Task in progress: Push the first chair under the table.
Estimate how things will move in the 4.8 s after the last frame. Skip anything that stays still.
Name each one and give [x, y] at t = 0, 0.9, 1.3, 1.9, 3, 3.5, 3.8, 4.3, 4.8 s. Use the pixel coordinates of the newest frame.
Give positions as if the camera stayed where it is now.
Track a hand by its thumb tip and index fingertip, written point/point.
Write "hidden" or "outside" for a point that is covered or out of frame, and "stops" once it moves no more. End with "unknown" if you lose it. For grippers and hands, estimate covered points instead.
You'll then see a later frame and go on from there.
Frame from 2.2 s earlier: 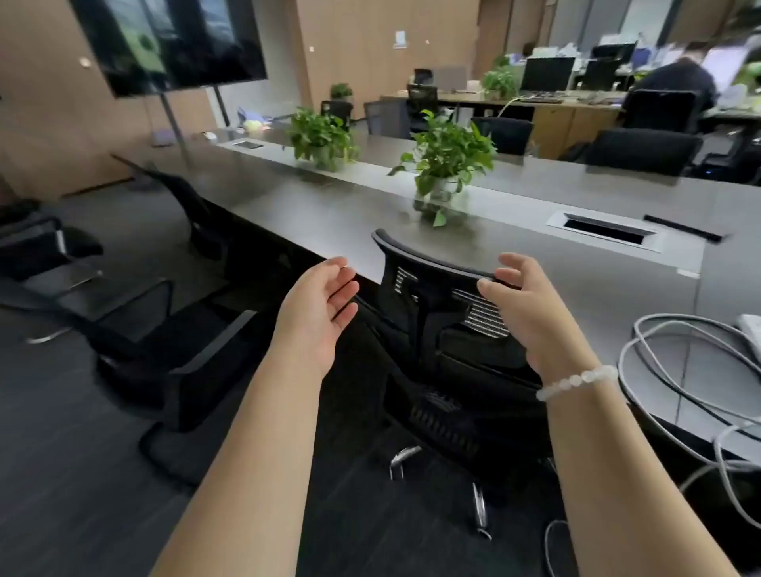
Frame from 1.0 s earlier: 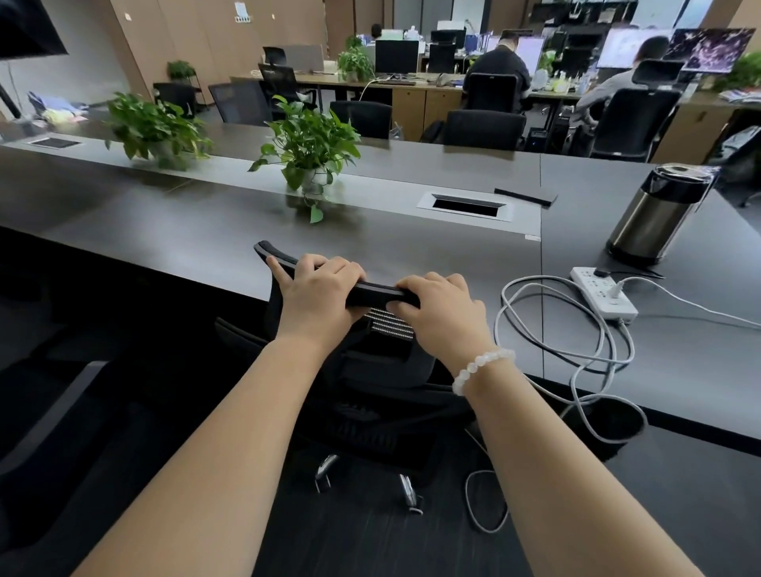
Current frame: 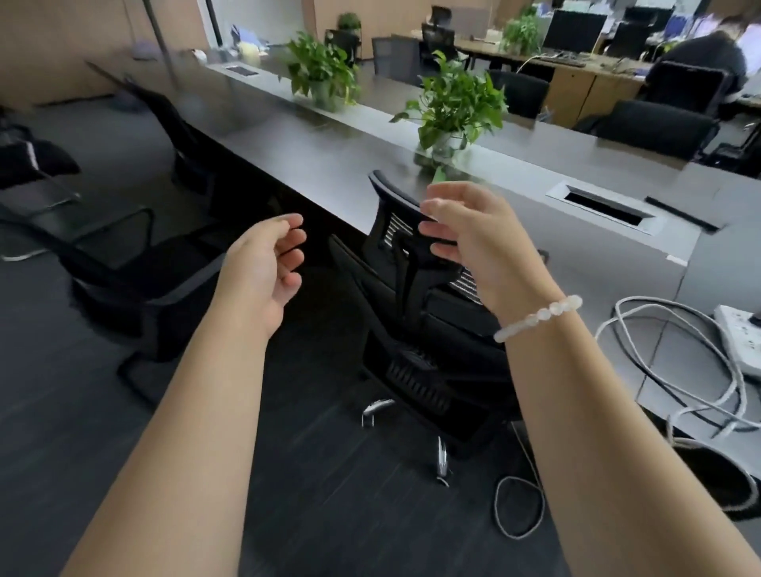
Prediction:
black mesh chair with black sled base: [131, 292] [131, 292] [131, 292] [113, 278] [99, 287] [91, 286] [88, 281] [93, 257] [135, 253]
left hand: [286, 228]/[303, 218] outside outside outside outside outside outside [1, 181]/[4, 178] [60, 188]/[58, 186]
right hand: [435, 200]/[424, 188] outside outside outside/[3, 200] outside outside outside [2, 200]/[10, 201] [75, 207]/[83, 206]

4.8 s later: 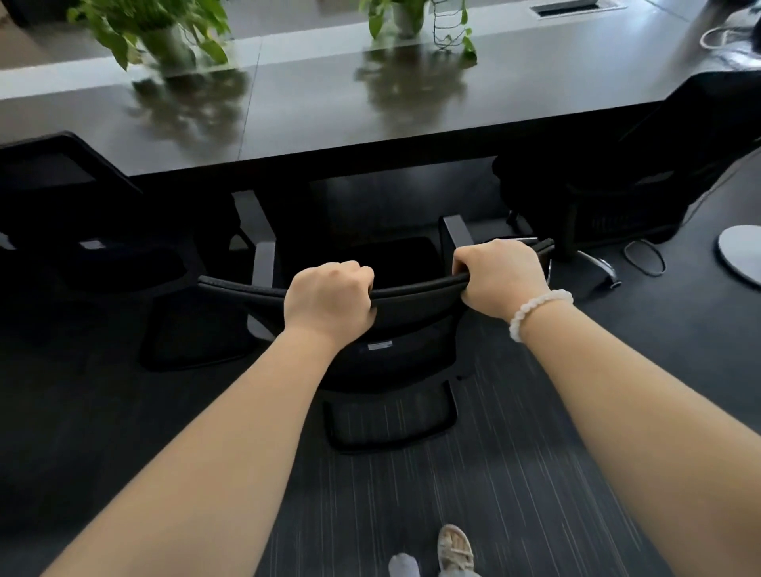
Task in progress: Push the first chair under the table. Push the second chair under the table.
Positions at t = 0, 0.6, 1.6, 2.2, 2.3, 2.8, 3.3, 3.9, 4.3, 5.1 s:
black mesh chair with black sled base: [383, 337] [392, 281] [394, 227] stops
left hand: [363, 301]/[356, 302] [377, 198]/[372, 197] [363, 121]/[350, 118] [353, 123]/[340, 120] [352, 122]/[340, 119] [353, 121]/[342, 116] [362, 119]/[361, 98] [198, 124]/[214, 119] [10, 256]/[38, 241] outside
right hand: [470, 280]/[458, 276] [462, 187]/[456, 186] [447, 114]/[441, 112] [455, 107]/[449, 105] [455, 107]/[449, 104] [455, 107]/[450, 105] [426, 107]/[430, 91] [298, 92]/[284, 85] [181, 198]/[163, 189] outside

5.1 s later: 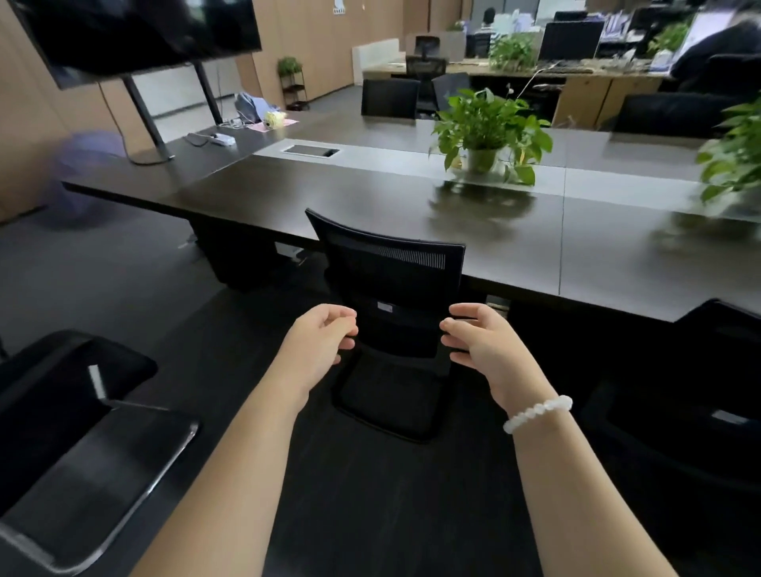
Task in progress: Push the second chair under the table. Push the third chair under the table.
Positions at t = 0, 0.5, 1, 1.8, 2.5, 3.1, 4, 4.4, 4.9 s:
black mesh chair with black sled base: [390, 303] [390, 303] [387, 299] [381, 299] [387, 296] [109, 308] stops
left hand: [348, 316]/[358, 310] [353, 234]/[357, 233] [378, 238]/[378, 225] [350, 244]/[348, 238] [360, 238]/[360, 235] [294, 194]/[301, 192] outside outside outside
right hand: [447, 318]/[447, 306] [423, 235]/[435, 227] [419, 257]/[417, 246] [416, 257]/[421, 256] [434, 254]/[435, 251] [345, 195]/[342, 192] [4, 314]/outside outside outside

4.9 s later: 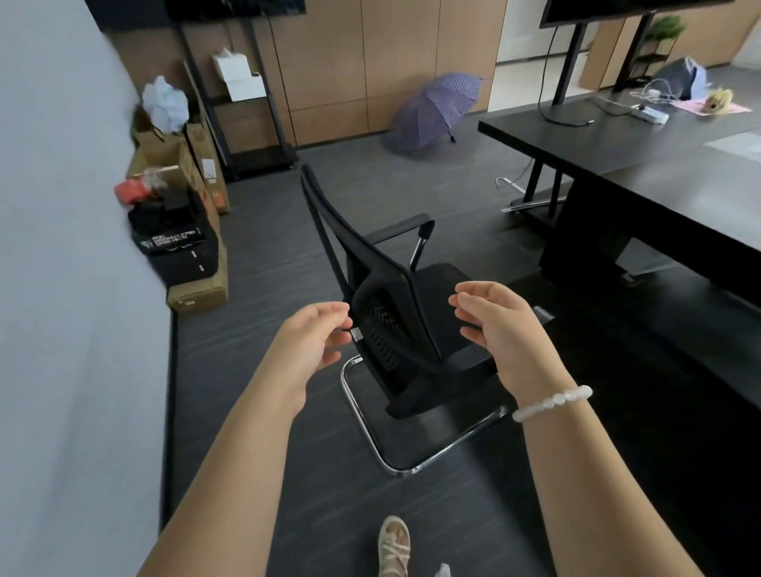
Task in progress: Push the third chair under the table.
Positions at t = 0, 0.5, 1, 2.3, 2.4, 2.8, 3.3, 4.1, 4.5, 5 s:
black mesh chair with chrome sled base: [410, 327] [410, 327] [410, 327] [389, 323] [388, 322] [386, 314] [391, 306] [441, 292] [477, 284] [528, 275]
left hand: [339, 312]/[351, 305] [319, 186]/[327, 183] [338, 173]/[345, 172] [316, 210]/[327, 203] [316, 208]/[323, 199] [323, 207]/[322, 190] [341, 204]/[341, 188] [413, 196]/[412, 182] [464, 194]/[461, 179] [533, 190]/[526, 177]
right hand: [461, 295]/[454, 287] [354, 199]/[361, 200] [333, 216]/[355, 223] [351, 249]/[360, 247] [352, 247]/[361, 246] [349, 243]/[360, 247] [366, 238]/[378, 242] [444, 231]/[455, 234] [503, 229]/[513, 230] [580, 221]/[592, 225]

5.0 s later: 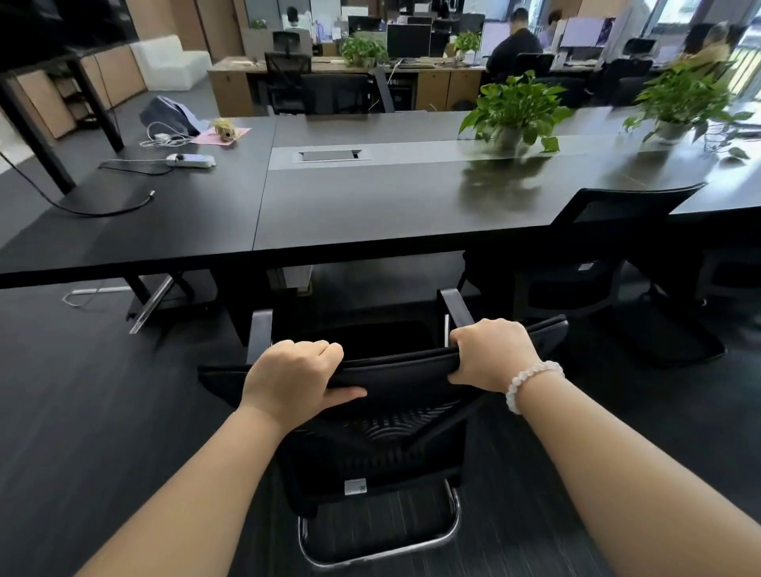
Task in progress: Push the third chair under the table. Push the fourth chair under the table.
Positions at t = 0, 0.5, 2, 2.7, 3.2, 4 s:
black mesh chair with chrome sled base: [378, 428] [371, 362] [375, 283] [374, 289] [364, 290] [364, 290]
left hand: [364, 385]/[319, 372] [358, 302]/[324, 294] [362, 208]/[332, 209] [360, 215]/[338, 206] [328, 189]/[332, 187] outside
right hand: [450, 365]/[457, 356] [428, 297]/[435, 289] [406, 213]/[412, 208] [406, 213]/[410, 207] [387, 169]/[390, 168] [47, 184]/[40, 184]

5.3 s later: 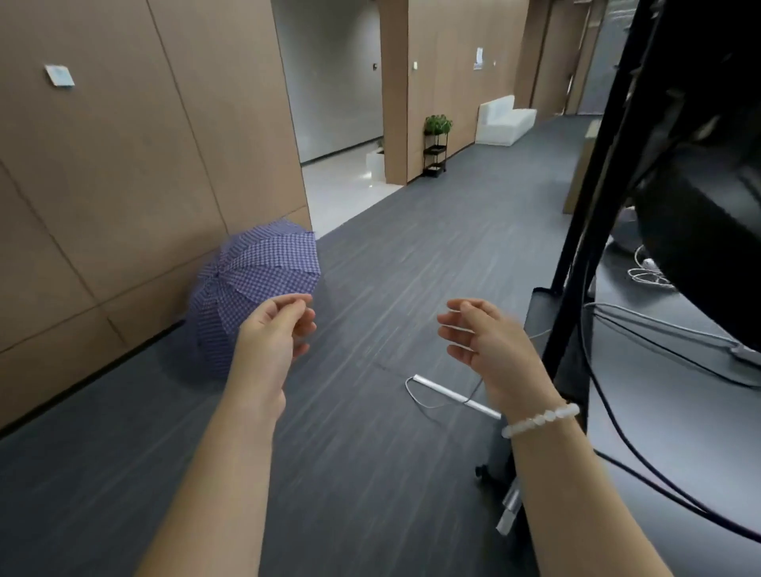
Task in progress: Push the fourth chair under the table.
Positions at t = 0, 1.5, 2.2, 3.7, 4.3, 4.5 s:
left hand: [298, 301]/[312, 296] [475, 125]/[477, 122] [538, 107]/[540, 98] outside outside outside
right hand: [462, 303]/[447, 305] [512, 133]/[508, 130] [574, 112]/[574, 105] outside outside outside

